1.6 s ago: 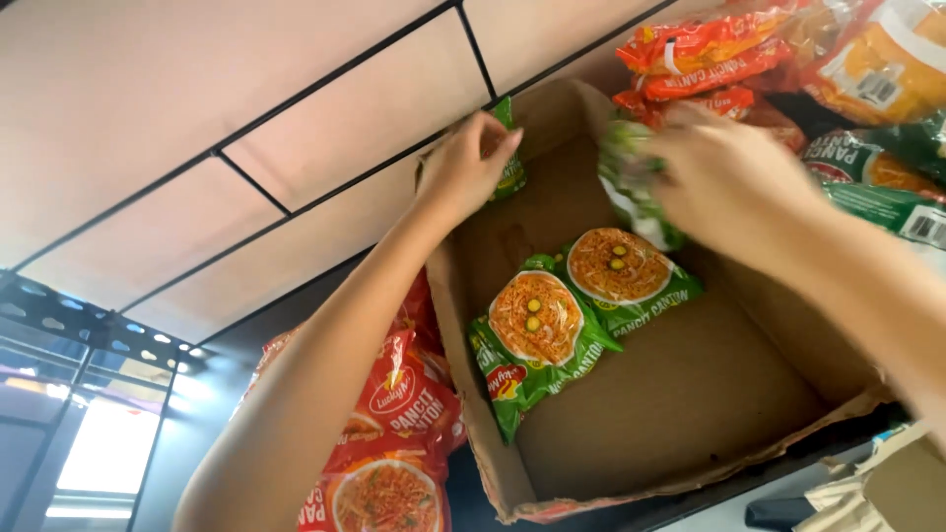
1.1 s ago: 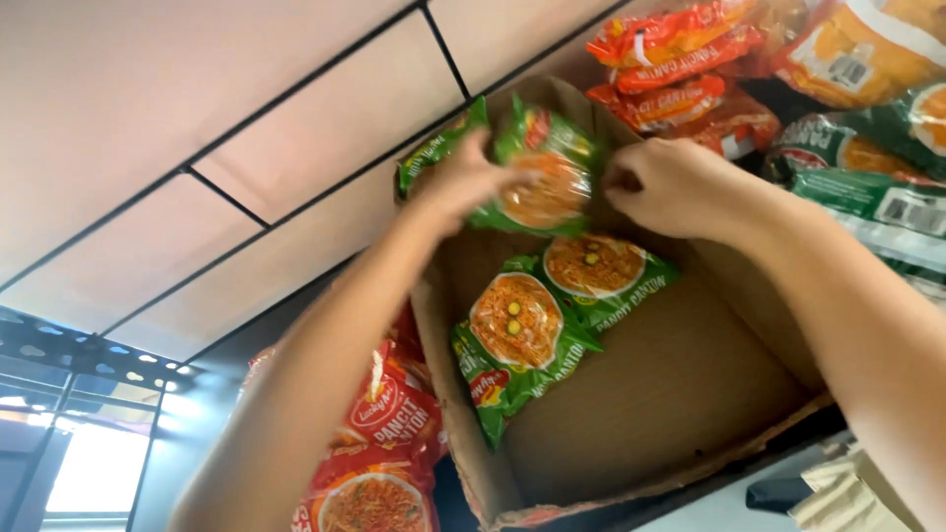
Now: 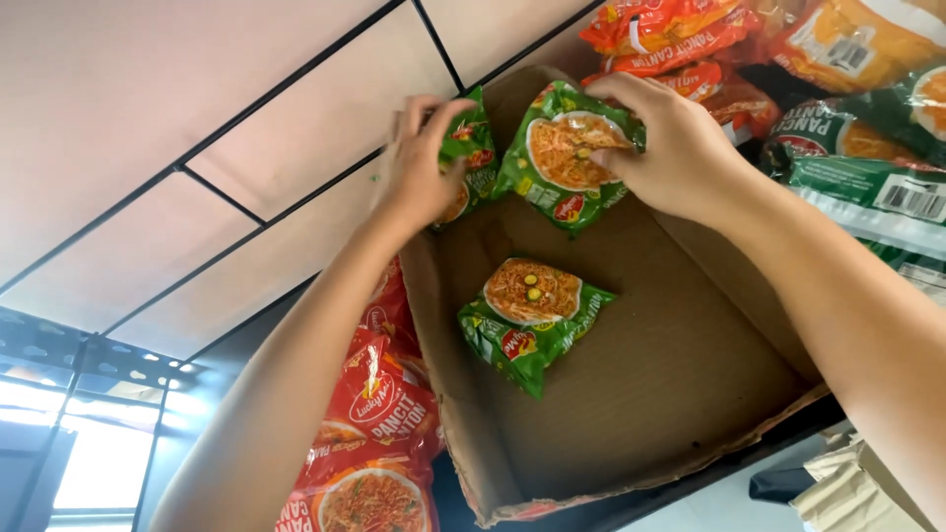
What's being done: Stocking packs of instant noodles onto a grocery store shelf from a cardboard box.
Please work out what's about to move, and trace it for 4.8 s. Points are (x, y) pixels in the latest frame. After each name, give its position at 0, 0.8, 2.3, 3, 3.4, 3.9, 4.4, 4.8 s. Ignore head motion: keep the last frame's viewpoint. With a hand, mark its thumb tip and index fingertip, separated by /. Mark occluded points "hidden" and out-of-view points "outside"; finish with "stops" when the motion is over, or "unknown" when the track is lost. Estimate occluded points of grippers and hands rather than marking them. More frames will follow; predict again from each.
light green noodle pack: (461, 160) (477, 232) (449, 151) stops
light green noodle pack: (571, 154) (551, 188) (540, 178) (489, 172) (445, 172) stops
light green noodle pack: (532, 315) (532, 315) (532, 315) (534, 295) (518, 197) (470, 189) (460, 200) (464, 189)
left hand: (457, 169)/(471, 105) (491, 252)/(496, 162) (521, 202)/(500, 160) (456, 185)/(463, 162) (511, 217)/(486, 136) (519, 213)/(537, 191) (504, 188)/(514, 164) (537, 224)/(555, 190)
right hand: (596, 160)/(591, 91) (601, 204)/(595, 158) (578, 169)/(577, 106) (567, 284)/(586, 263) (575, 211)/(582, 174) (595, 226)/(605, 196) (606, 217)/(618, 198) (601, 200)/(613, 186)

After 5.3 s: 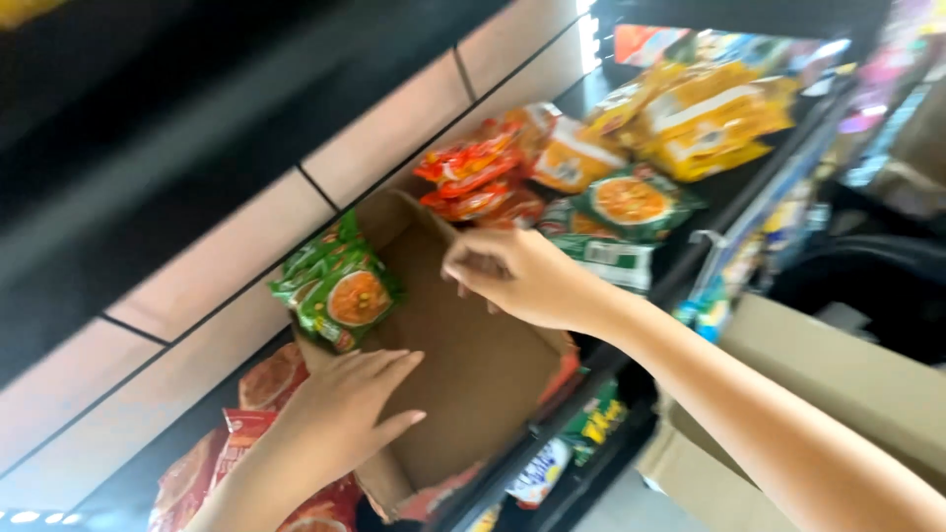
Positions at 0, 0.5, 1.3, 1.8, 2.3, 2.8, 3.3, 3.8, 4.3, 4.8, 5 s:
dark green noodle pack: (633, 202) (633, 202) (607, 207) (610, 192) (530, 159) (383, 297) (342, 294) (271, 335) stops
dark green noodle pack: (606, 262) (606, 262) (578, 278) (578, 259) (348, 403) (297, 476) (268, 479) (328, 455) (334, 332) (292, 364) (268, 388)
left hand: (417, 418)/(416, 349) (401, 497)/(403, 409) (574, 297)/(518, 236) (579, 274)/(544, 224) (379, 401)/(340, 383) (345, 461)/(305, 453) (340, 457)/(298, 455) (400, 443)/(409, 439) (296, 437)/(239, 448) (290, 438)/(241, 439) (290, 441)/(247, 439)
right hand: (456, 268)/(454, 271) (604, 251)/(601, 244) (613, 206)/(641, 183) (619, 183)/(633, 162) (564, 126)/(550, 115) (409, 286)/(398, 255) (371, 292)/(388, 243) (411, 352)/(394, 339) (409, 285)/(387, 245) (349, 331)/(301, 338) (374, 333)/(328, 272)

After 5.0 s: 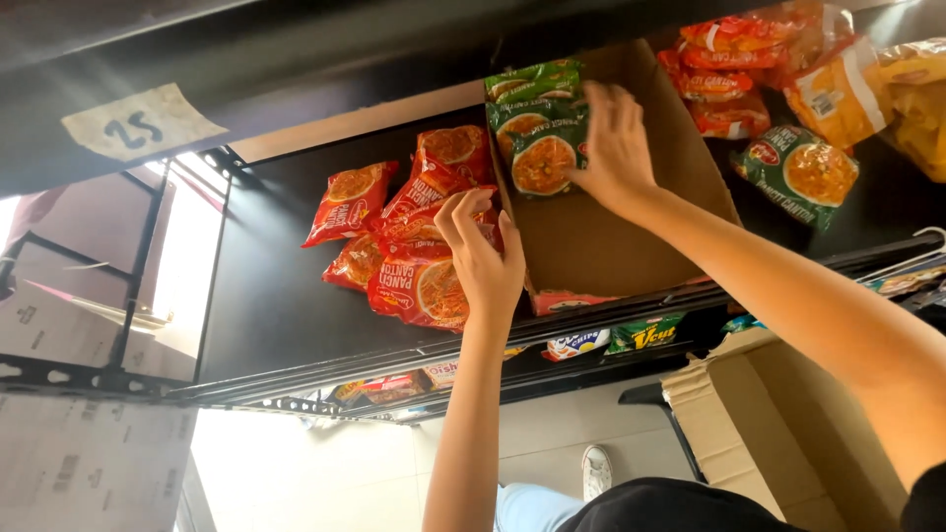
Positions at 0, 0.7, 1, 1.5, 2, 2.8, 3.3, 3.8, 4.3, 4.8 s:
dark green noodle pack: (800, 173) (800, 173) (785, 189) (815, 144) (615, 166) (555, 169) (548, 176) (550, 180) (560, 198) (560, 198)
left hand: (504, 215)/(484, 191) (509, 220)/(498, 197) (519, 226)/(512, 202) (695, 238)/(678, 166) (592, 192)/(541, 169) (567, 227)/(564, 198) (622, 278)/(590, 280) (631, 301)/(613, 301) (440, 313)/(442, 243) (451, 304)/(449, 242)
right hand: (566, 178)/(577, 97) (674, 131)/(699, 109) (790, 189)/(837, 214) (815, 159)/(846, 124) (653, 200)/(649, 145) (583, 179)/(609, 149) (589, 224)/(588, 196) (557, 208)/(546, 173) (643, 268)/(622, 244) (807, 291)/(776, 261)

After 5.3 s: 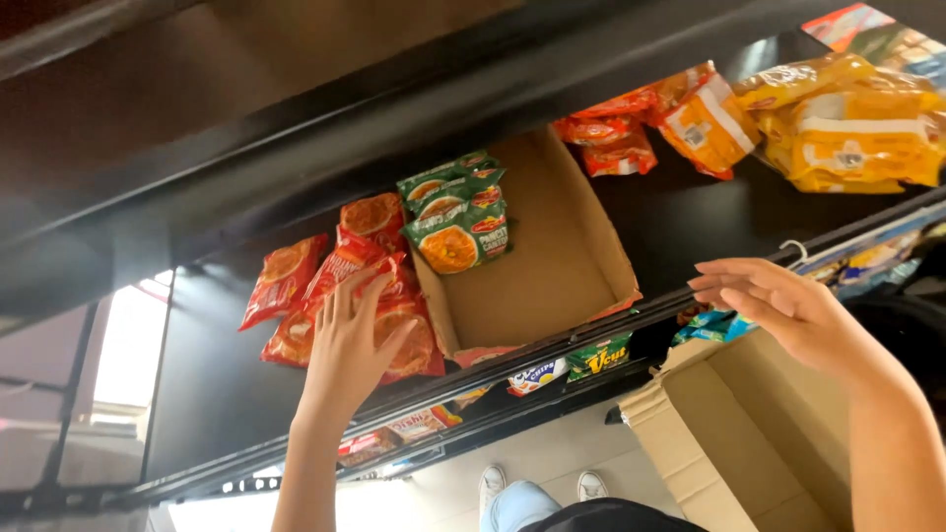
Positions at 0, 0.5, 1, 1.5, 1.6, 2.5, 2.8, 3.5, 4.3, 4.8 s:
yellow-orange noodle pack with white seam: (708, 123) (708, 123) (726, 162) hidden hidden hidden hidden hidden (691, 92) (691, 92)
red-orange noodle pack: (618, 155) (618, 155) (653, 168) (683, 179) (673, 208) (674, 175) stops
yellow noodle pack: (860, 140) (860, 140) (860, 140) (860, 140) (860, 140) (749, 175) (680, 182) (503, 283) (506, 337) (525, 368)
yellow noodle pack: hidden hidden hidden hidden hidden (817, 113) (817, 113) (804, 114) (582, 325) (694, 299)
left hand: (414, 325)/(389, 273) (595, 281)/(601, 250) (691, 181)/(671, 148) (682, 159)/(682, 140) (673, 188)/(674, 160) (714, 228)/(696, 150) (676, 206)/(658, 175) (487, 304)/(447, 275) (535, 359)/(518, 335) (496, 400)/(498, 367)
right hand: (729, 296)/(704, 268) (802, 329)/(776, 295) (874, 372)/(847, 345) (908, 312)/(880, 285) (898, 283)/(871, 258) (799, 167)/(794, 172) (810, 124)/(804, 122) (790, 82)/(799, 64) (628, 322)/(640, 280) (743, 282)/(719, 250)

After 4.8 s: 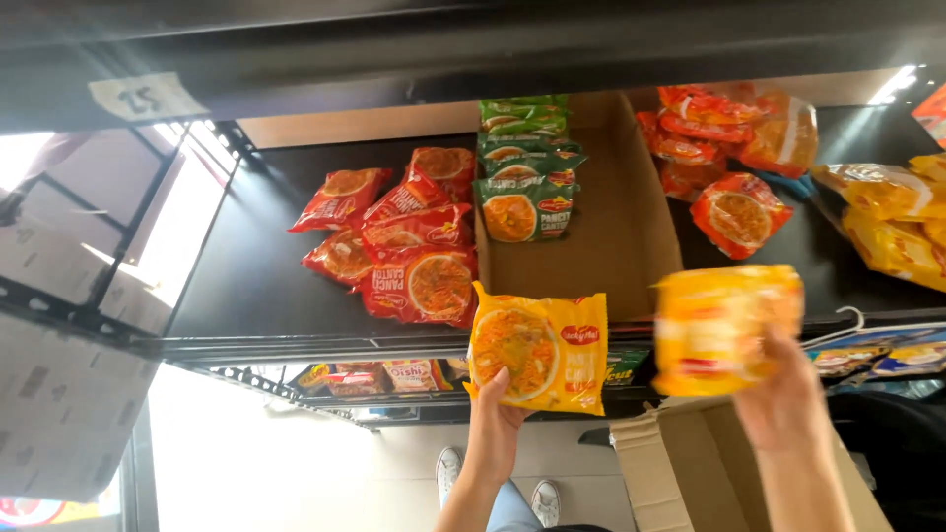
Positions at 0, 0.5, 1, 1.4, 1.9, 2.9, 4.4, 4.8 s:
yellow noodle pack: (538, 352) (540, 367) (524, 275) (556, 220) (547, 223) (532, 192) stops
yellow noodle pack: (727, 328) (802, 362) (818, 355) (831, 382) (796, 236) (547, 241) (538, 240) (536, 256)
yellow noodle pack: (879, 191) (879, 191) (879, 191) (879, 191) (879, 191) (879, 191) (879, 191) (870, 207)
left hand: (502, 373)/(511, 345) (488, 382)/(485, 358) (495, 316)/(476, 274) (532, 238)/(506, 205) (515, 242)/(523, 199) (518, 257)/(529, 188) (570, 236)/(573, 180) (569, 256)/(548, 218)
right hand: (776, 331)/(760, 296) (845, 353)/(816, 333) (849, 369)/(817, 343) (871, 390)/(839, 356) (810, 269)/(814, 218) (561, 260)/(592, 206) (791, 235)/(792, 229) (822, 227)/(866, 186)

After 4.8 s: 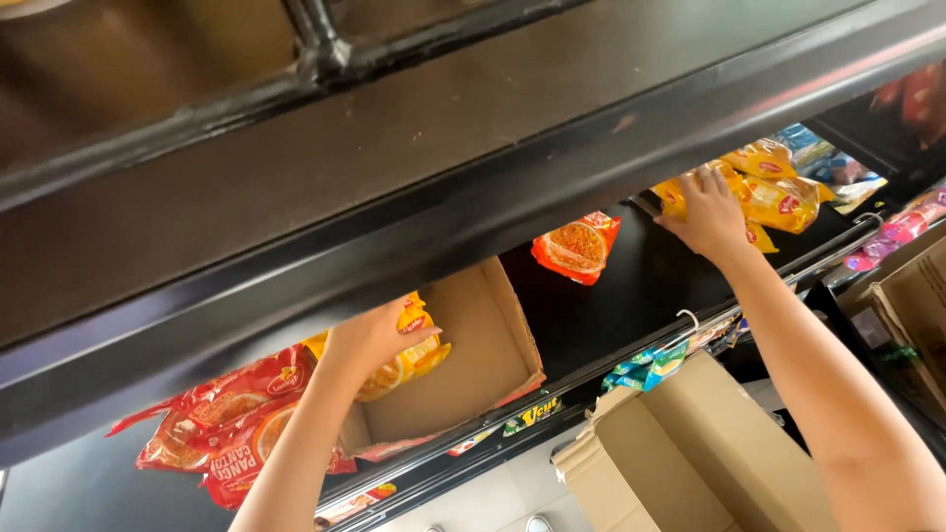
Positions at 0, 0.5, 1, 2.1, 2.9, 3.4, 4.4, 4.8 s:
yellow noodle pack: (396, 355) (355, 350) stops
yellow noodle pack: (692, 189) (688, 186) (643, 205) (587, 245) (403, 285) (170, 436) (392, 397) (386, 388)
yellow noodle pack: (751, 233) (751, 233) (751, 233) (689, 200) (472, 332) (320, 424) (315, 415) (315, 415)
left hand: (437, 331)/(408, 291) (597, 298)/(597, 249) (630, 273)/(588, 210) (568, 224)/(556, 213) (441, 294)/(410, 273) (240, 420)/(191, 394) (396, 409)/(363, 329) (362, 395)/(366, 331)
right hand: (662, 215)/(683, 169) (678, 218)/(690, 186) (678, 188)/(675, 177) (697, 216)/(706, 187) (540, 308)/(529, 237) (392, 368)/(389, 322) (428, 398)/(427, 331) (418, 388)/(428, 323)

